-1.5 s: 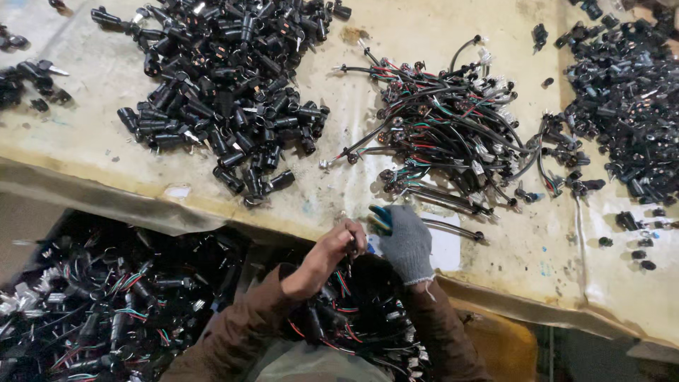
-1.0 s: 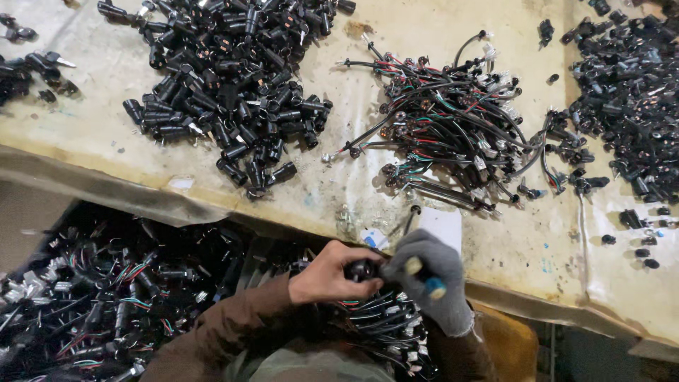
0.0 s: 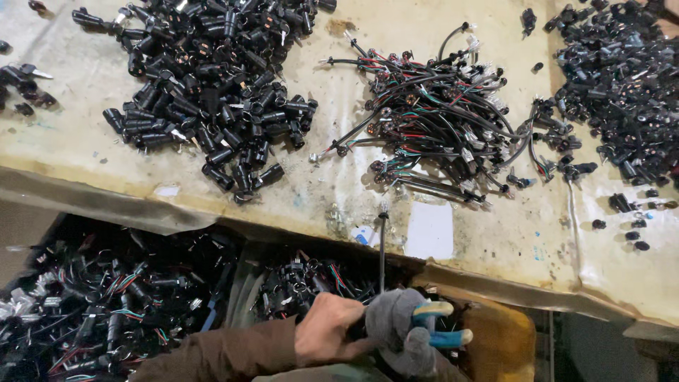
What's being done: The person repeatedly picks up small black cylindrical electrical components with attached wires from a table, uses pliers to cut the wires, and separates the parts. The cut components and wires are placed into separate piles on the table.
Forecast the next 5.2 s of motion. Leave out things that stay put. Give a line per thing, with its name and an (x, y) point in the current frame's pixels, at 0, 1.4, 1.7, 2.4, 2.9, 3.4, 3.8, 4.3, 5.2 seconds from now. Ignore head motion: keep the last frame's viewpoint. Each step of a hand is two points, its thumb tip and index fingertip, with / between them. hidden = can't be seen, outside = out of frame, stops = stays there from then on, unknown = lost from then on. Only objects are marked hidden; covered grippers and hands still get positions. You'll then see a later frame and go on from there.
blue-handled pliers: (435, 324) (374, 225) (372, 230) (378, 271) (446, 301) (402, 227) (386, 193) (387, 189) (357, 207)
black lock cylinder: hidden (315, 218) (337, 246) (339, 275) (363, 326) (335, 332) hidden hidden hidden
black cable with connector: hidden (437, 214) (433, 213) (356, 274) (361, 274) (374, 315) hidden hidden hidden
left hand: (373, 345)/(377, 324) (329, 227)/(312, 201) (358, 257)/(339, 234) (351, 290)/(343, 275) (372, 346)/(374, 320) (349, 348)/(363, 333) (329, 334)/(356, 309) (323, 153)/(325, 131) (307, 162)/(304, 151)
right hand: (424, 319)/(405, 316) (373, 233)/(375, 212) (368, 233)/(377, 218) (356, 267)/(360, 258) (446, 322)/(419, 314) (378, 225)/(384, 216) (387, 192)/(383, 180) (385, 186)/(384, 174) (355, 224)/(361, 201)

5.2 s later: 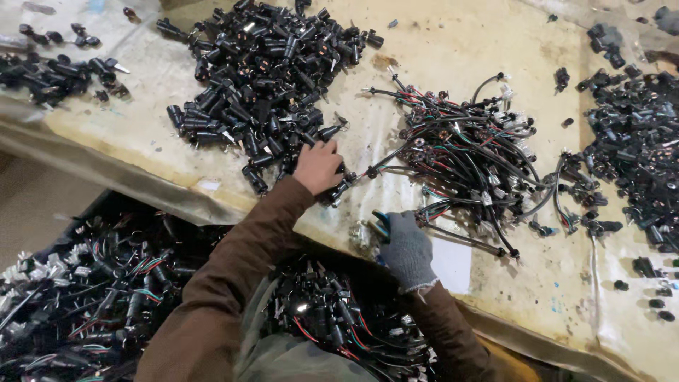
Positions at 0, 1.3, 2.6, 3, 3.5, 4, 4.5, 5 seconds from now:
blue-handled pliers: (381, 225) (397, 298) (454, 238) (507, 209) (382, 242) (385, 247) (390, 309) (454, 321)
black lock cylinder: (339, 170) (362, 295) hidden hidden hidden hidden hidden hidden
black lock cylinder: hidden (335, 191) (335, 191) (335, 191) (335, 191) (358, 244) (355, 307) (368, 327)
black cable with connector: (446, 207) (372, 233) (364, 319) hidden hidden hidden hidden hidden
black cable with connector: hidden hidden hidden hidden (427, 197) (427, 197) (369, 244) (383, 266)
left hand: (338, 178)/(336, 167) (370, 321)/(374, 303) (337, 356)/(363, 343) (352, 316)/(369, 288) (338, 200)/(332, 184) (361, 247)/(372, 237) (364, 333)/(365, 315) (373, 343)/(375, 317)
right hand: (377, 242)/(385, 220) (381, 308)/(378, 293) (439, 232)/(456, 226) (518, 187)/(504, 197) (383, 252)/(388, 233) (383, 253)/(390, 238) (366, 319)/(375, 301) (466, 342)/(429, 321)

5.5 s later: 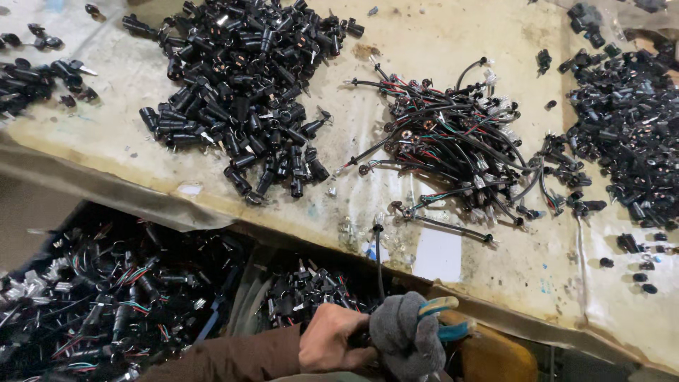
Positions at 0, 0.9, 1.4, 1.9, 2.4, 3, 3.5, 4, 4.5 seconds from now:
blue-handled pliers: (440, 320) (430, 206) (375, 230) (387, 224) (401, 303) (451, 300) (437, 231) (492, 252) (388, 227)
black lock cylinder: (318, 170) (318, 170) (332, 164) (355, 281) (362, 303) (378, 328) hidden hidden hidden
black lock cylinder: hidden hidden hidden (297, 185) (297, 185) (297, 185) (297, 185) (296, 185) (361, 270)
black cable with connector: (380, 271) (362, 319) hidden hidden hidden hidden hidden hidden hidden
black cable with connector: hidden hidden (436, 209) (442, 210) (374, 233) (372, 266) (379, 304) hidden hidden
left hand: (371, 354)/(381, 335) (328, 345)/(360, 319) (330, 176)/(336, 157) (375, 304)/(362, 275) (373, 331)/(378, 310) (381, 357)/(382, 327) (339, 352)/(353, 340) (311, 193)/(288, 185) (356, 272)/(376, 262)
right hand: (443, 322)/(411, 325) (427, 202)/(431, 197) (371, 239)/(378, 224) (379, 235)/(392, 224) (376, 313)/(381, 294) (471, 314)/(438, 323) (407, 229)/(415, 234) (463, 223)/(463, 222) (386, 236)/(391, 219)

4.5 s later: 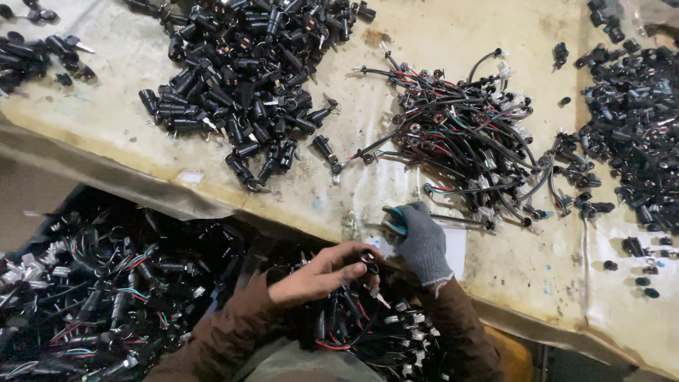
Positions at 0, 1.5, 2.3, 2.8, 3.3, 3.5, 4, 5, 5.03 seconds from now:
blue-handled pliers: (395, 221) (453, 314) (438, 238) (395, 223) (410, 296) (407, 273) (479, 301) (501, 326) (513, 329)
black lock cylinder: (367, 265) (370, 327) hidden hidden hidden hidden hidden hidden hidden
black lock cylinder: hidden hidden hidden (360, 212) (369, 298) (367, 287) (386, 324) (404, 337) (402, 336)
black cable with connector: (456, 220) (374, 256) hidden hidden hidden hidden hidden hidden hidden
black cable with connector: hidden hidden hidden (453, 192) (394, 210) (379, 223) (415, 254) (422, 271) (421, 276)
left hand: (363, 268)/(382, 257) (379, 346)/(384, 320) (320, 155)/(342, 126) (367, 225)/(364, 201) (384, 316)/(386, 298) (378, 306)/(365, 290) (396, 346)/(399, 320) (405, 355)/(404, 332) (407, 356)/(408, 335)
right hand: (391, 230)/(397, 213) (443, 312)/(417, 322) (425, 226)/(424, 228) (390, 236)/(400, 223) (391, 300)/(398, 284) (377, 285)/(384, 274) (481, 316)/(452, 320) (505, 331)/(473, 335) (519, 335)/(486, 339)

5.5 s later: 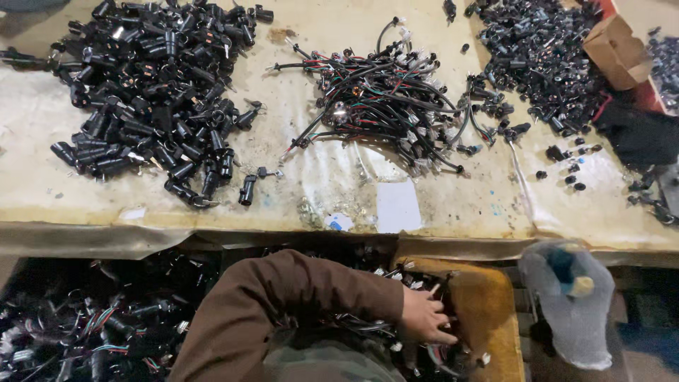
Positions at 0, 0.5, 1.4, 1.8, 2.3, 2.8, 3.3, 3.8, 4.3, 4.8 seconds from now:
blue-handled pliers: (571, 276) (393, 111) (364, 132) (374, 159) (378, 147) (373, 160) (364, 182) (368, 169) (372, 156) (431, 131)
bunch of black cables: (382, 104) (378, 101) (381, 100) (382, 124) (390, 115) (398, 115) (407, 114) (397, 105) (379, 109) (379, 109)
left hand: (409, 363)/(452, 338) (365, 322)/(384, 294) (447, 359)/(477, 359) (296, 193)/(281, 146) (317, 145)/(311, 107) (404, 93)/(402, 93) (390, 113)/(408, 97) (445, 138)/(445, 138) (462, 198)/(475, 176) (253, 190)/(206, 143)
right hand: (530, 256)/(531, 259) (383, 118)/(392, 105) (358, 133)/(374, 131) (374, 160)/(386, 153) (380, 143)/(390, 139) (367, 160)/(377, 145) (365, 174)/(367, 161) (363, 169)/(369, 156) (364, 171)/(373, 154) (408, 131)/(411, 136)

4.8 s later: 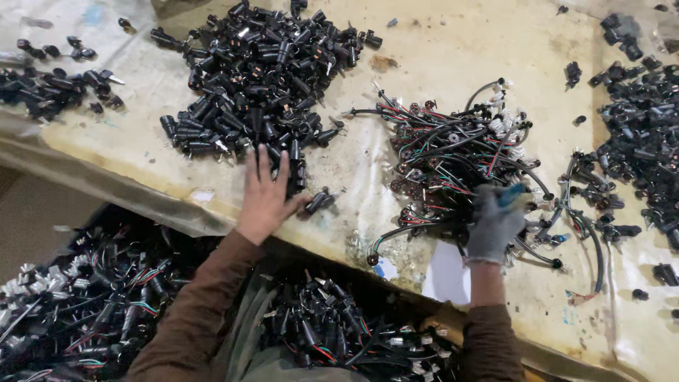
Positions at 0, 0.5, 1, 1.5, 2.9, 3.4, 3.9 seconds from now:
blue-handled pliers: (509, 196) (459, 206) (458, 248) (549, 371) (550, 280) (384, 234) (391, 235)
black lock cylinder: (326, 135) (338, 123) (353, 166) (302, 214) (327, 258) (321, 264) (351, 269)
black cable with connector: hidden hidden (437, 193) (496, 256) (485, 218) (449, 205) (447, 202)
left hand: (311, 200)/(285, 147) (338, 140)/(332, 123) (357, 176)/(349, 160) (293, 203)/(312, 207) (342, 261)/(341, 244) (339, 276)/(346, 255) (365, 286)/(373, 266)
right hand: (483, 189)/(484, 195) (436, 213)/(440, 206) (458, 243)/(449, 235) (517, 338)/(514, 338) (504, 271)/(496, 270) (388, 244)/(392, 223) (382, 238)/(392, 231)

